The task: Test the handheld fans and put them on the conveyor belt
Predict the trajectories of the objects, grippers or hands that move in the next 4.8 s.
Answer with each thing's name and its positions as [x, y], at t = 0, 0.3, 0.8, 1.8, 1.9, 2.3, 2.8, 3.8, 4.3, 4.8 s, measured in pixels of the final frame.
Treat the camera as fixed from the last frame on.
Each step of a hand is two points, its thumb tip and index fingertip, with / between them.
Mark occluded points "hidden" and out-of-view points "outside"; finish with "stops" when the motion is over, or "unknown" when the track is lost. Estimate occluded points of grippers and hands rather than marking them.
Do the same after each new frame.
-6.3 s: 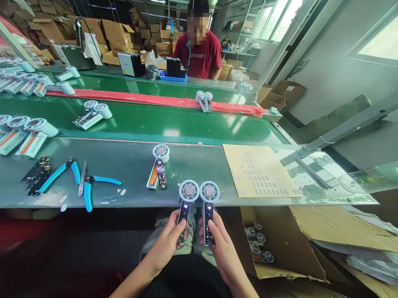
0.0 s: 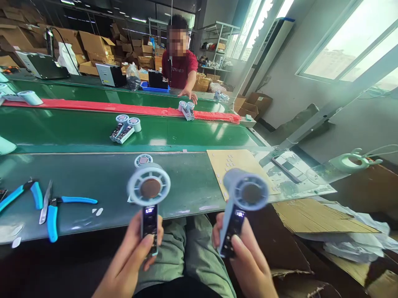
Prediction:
light blue handheld fan: [149, 211] [173, 217] [173, 221] [175, 217] [175, 217] [181, 220] [181, 221] [204, 172] stops
light blue handheld fan: [239, 211] [217, 213] [211, 218] [207, 215] [207, 216] [209, 217] [210, 219] [215, 166] [217, 169] [217, 169]
light blue handheld fan: [119, 126] [119, 126] [119, 126] [119, 126] [119, 126] [119, 126] [119, 126] [153, 125] [168, 128] [172, 192]
light blue handheld fan: [129, 129] [129, 129] [129, 129] [129, 129] [129, 129] [129, 129] [129, 129] [166, 124] [179, 127] [182, 206]
left hand: [152, 231]/[157, 216] [171, 229]/[176, 222] [172, 227]/[180, 224] [176, 226]/[181, 220] [176, 226]/[181, 221] [181, 230]/[185, 222] [181, 228]/[185, 228] [171, 139]/[164, 136] [169, 135]/[165, 136] [172, 232]/[164, 208]
right hand: [232, 231]/[219, 218] [214, 227]/[206, 217] [211, 226]/[203, 227] [206, 228]/[200, 215] [208, 228]/[202, 215] [210, 228]/[202, 216] [212, 226]/[206, 216] [211, 186]/[210, 177] [194, 200]/[188, 196] [178, 221]/[181, 206]

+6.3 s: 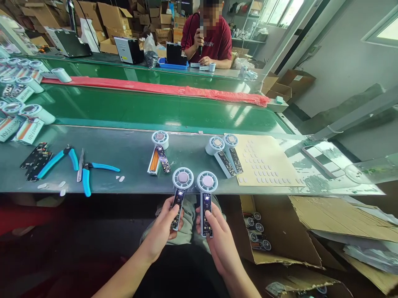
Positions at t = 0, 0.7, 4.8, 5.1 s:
light blue handheld fan: [180, 195] [180, 195] hidden [168, 187]
light blue handheld fan: [206, 198] [206, 198] hidden [223, 194]

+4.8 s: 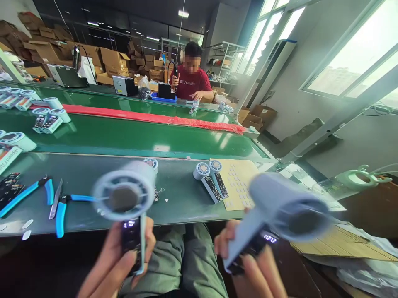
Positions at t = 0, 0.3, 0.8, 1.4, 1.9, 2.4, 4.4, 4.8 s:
light blue handheld fan: hidden [163, 216] [169, 224] [171, 224] [174, 218] [180, 203] [185, 120] [185, 120]
light blue handheld fan: hidden [212, 220] [206, 225] [204, 223] [203, 217] [196, 193] [191, 120] [191, 120]
light blue handheld fan: [151, 171] [151, 171] [151, 171] [151, 171] [151, 171] [151, 171] hidden [130, 180]

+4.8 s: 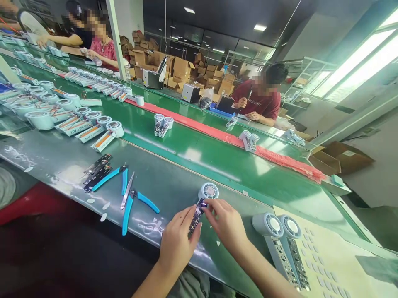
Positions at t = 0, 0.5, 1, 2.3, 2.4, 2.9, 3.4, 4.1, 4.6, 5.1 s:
light blue handheld fan: [202, 206] [202, 206] [203, 210] hidden hidden outside outside stops
light blue handheld fan: [166, 126] [166, 126] [166, 126] [186, 128] [190, 134] [206, 254] outside outside outside outside
left hand: [196, 223]/[197, 207] [196, 223]/[195, 208] [194, 225]/[191, 212] [188, 135]/[184, 129] [194, 138]/[189, 136] [193, 276]/[192, 248] outside/[210, 286] outside/[212, 284] outside/[211, 282] outside/[213, 286]
right hand: [206, 207]/[204, 204] [205, 205]/[202, 206] [205, 228]/[204, 219] unknown

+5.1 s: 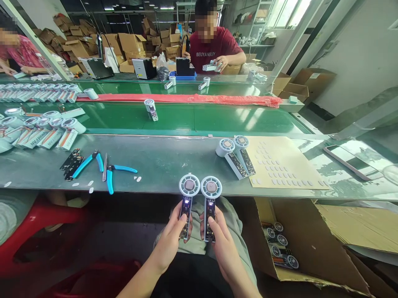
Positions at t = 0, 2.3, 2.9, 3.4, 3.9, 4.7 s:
light blue handheld fan: [210, 204] hidden hidden [217, 175] [209, 187] [211, 188]
light blue handheld fan: [187, 202] hidden hidden [167, 179] [174, 193] [174, 192]

